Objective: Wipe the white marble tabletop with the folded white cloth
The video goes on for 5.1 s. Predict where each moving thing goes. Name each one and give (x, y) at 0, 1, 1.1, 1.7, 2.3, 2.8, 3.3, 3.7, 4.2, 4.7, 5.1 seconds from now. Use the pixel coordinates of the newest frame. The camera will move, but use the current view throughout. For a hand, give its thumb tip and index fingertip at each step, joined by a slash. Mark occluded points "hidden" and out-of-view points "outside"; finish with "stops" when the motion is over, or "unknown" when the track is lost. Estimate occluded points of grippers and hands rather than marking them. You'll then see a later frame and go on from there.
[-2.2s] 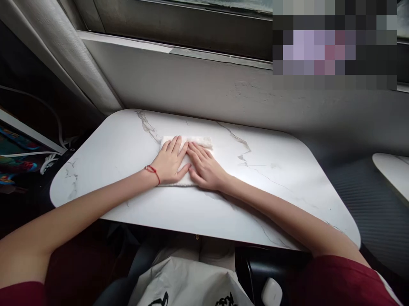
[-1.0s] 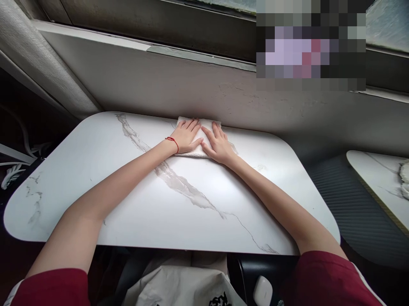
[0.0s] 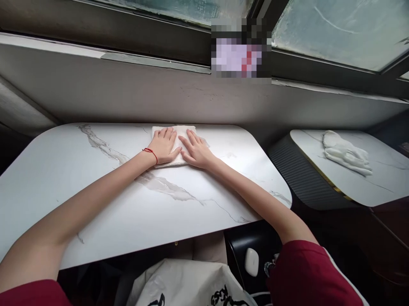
folded white cloth: (175, 146) (205, 171) (205, 163) (205, 136) (215, 146) (241, 179) (241, 148) (232, 137) (233, 138) (253, 164) (249, 194)
left hand: (179, 148)/(176, 133) (213, 174)/(210, 156) (213, 167)/(208, 149) (211, 135)/(206, 126) (222, 148)/(216, 133) (251, 191)/(245, 166) (248, 156)/(244, 141) (237, 139)/(235, 130) (239, 141)/(236, 130) (257, 173)/(257, 157) (252, 215)/(255, 187)
right hand: (181, 152)/(180, 137) (214, 177)/(211, 158) (213, 169)/(210, 151) (210, 136)/(209, 125) (223, 149)/(220, 135) (252, 185)/(249, 166) (247, 154)/(245, 141) (239, 141)/(236, 131) (245, 145)/(240, 136) (265, 174)/(260, 169) (256, 204)/(253, 196)

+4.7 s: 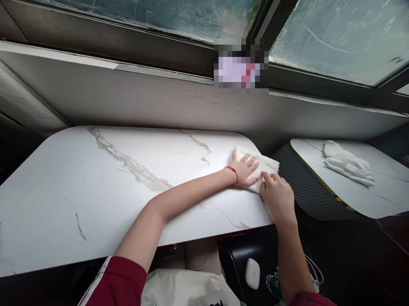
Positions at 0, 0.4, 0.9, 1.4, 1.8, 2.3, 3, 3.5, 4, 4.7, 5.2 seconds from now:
folded white cloth: (254, 171) (249, 200) (228, 173) (208, 147) (198, 142) (198, 146) (200, 212) (184, 182) (160, 152) (146, 142) (148, 141)
left hand: (258, 179)/(258, 164) (252, 221)/(255, 193) (229, 179)/(231, 164) (208, 151)/(211, 140) (200, 145)/(202, 135) (201, 152)/(202, 140) (202, 230)/(207, 201) (188, 190)/(189, 170) (163, 160)/(163, 145) (149, 147)/(150, 135) (149, 147)/(149, 134)
right hand: (266, 181)/(261, 176) (256, 209)/(254, 202) (229, 174)/(230, 160) (210, 148)/(212, 138) (203, 141)/(203, 132) (205, 148)/(203, 138) (202, 223)/(199, 195) (190, 185)/(186, 168) (165, 155)/(162, 143) (151, 143)/(149, 133) (151, 143)/(149, 133)

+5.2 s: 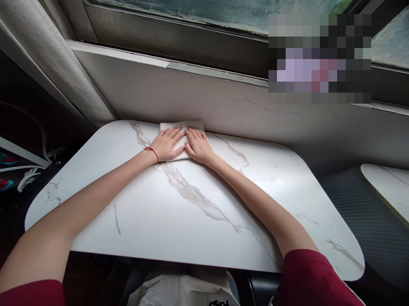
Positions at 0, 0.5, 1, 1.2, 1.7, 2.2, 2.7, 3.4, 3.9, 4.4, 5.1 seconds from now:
folded white cloth: (182, 140) (177, 146) (156, 179) (141, 212) (110, 208) (125, 166) (135, 142) (128, 138) (100, 172) (72, 200) (144, 136)
left hand: (183, 147)/(184, 133) (178, 154)/(180, 140) (157, 188)/(160, 165) (142, 223)/(147, 192) (114, 216)/(119, 185) (125, 170)/(126, 153) (136, 146)/(138, 134) (130, 142)/(132, 132) (104, 178)/(106, 160) (77, 210)/(81, 185) (144, 139)/(141, 125)
right hand: (185, 143)/(184, 131) (181, 150)/(180, 137) (157, 182)/(158, 163) (141, 217)/(142, 187) (114, 212)/(115, 184) (126, 168)/(127, 151) (139, 145)/(138, 133) (133, 140)/(130, 129) (105, 176)/(105, 155) (77, 210)/(77, 181) (146, 141)/(146, 132)

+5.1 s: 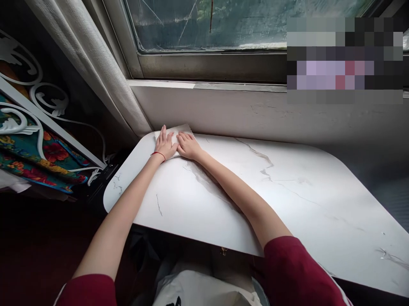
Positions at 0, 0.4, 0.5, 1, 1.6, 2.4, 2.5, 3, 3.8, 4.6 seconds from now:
folded white cloth: (174, 141) (177, 144) (180, 149) (197, 212) (214, 173) (225, 146) (225, 147) (224, 146) (264, 202) (280, 178)
left hand: (174, 143)/(172, 133) (178, 145)/(175, 136) (179, 151)/(178, 140) (194, 216)/(200, 189) (212, 175)/(215, 160) (225, 148)/(224, 137) (226, 148)/(224, 137) (227, 149)/(225, 137) (269, 205)/(267, 184) (285, 180)/(285, 164)
right hand: (176, 145)/(176, 137) (180, 148)/(180, 145) (182, 153)/(182, 148) (196, 217)/(196, 207) (215, 177)/(215, 162) (227, 150)/(227, 138) (227, 150)/(227, 138) (232, 152)/(228, 141) (288, 216)/(273, 192) (288, 179)/(286, 161)

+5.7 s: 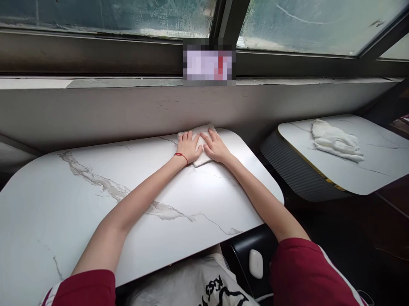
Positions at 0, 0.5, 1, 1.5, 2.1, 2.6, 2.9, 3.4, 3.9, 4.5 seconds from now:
folded white cloth: (199, 144) (219, 174) (240, 178) (217, 144) (215, 142) (223, 152) (241, 171) (237, 194) (216, 179) (185, 151)
left hand: (201, 147)/(198, 136) (223, 172)/(218, 157) (243, 183)/(240, 166) (218, 143)/(215, 133) (215, 142)/(212, 133) (223, 153)/(220, 142) (239, 172)/(237, 158) (237, 201)/(231, 182) (204, 186)/(204, 166) (174, 157)/(173, 144)
right hand: (204, 145)/(201, 134) (227, 175)/(222, 160) (245, 180)/(242, 165) (221, 144)/(220, 134) (219, 142)/(218, 133) (230, 157)/(227, 146) (250, 178)/(245, 165) (242, 196)/(238, 187) (206, 183)/(204, 163) (174, 152)/(176, 137)

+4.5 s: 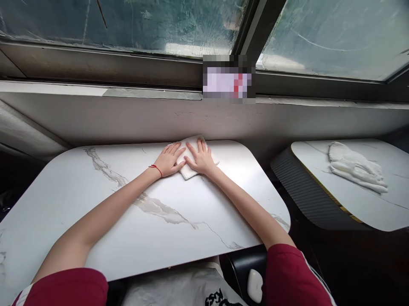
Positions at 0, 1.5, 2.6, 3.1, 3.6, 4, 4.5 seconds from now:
folded white cloth: (195, 157) (161, 226) (129, 169) (120, 166) (104, 208) (65, 254) (72, 200)
left hand: (184, 162)/(185, 149) (154, 219)/(153, 194) (127, 169)/(123, 153) (118, 166)/(116, 153) (96, 211)/(95, 187) (58, 261)/(49, 231) (62, 197)/(65, 179)
right hand: (185, 158)/(188, 143) (156, 238)/(148, 208) (124, 177)/(116, 163) (116, 174)/(111, 161) (94, 224)/(90, 200) (51, 281)/(48, 244) (60, 208)/(57, 192)

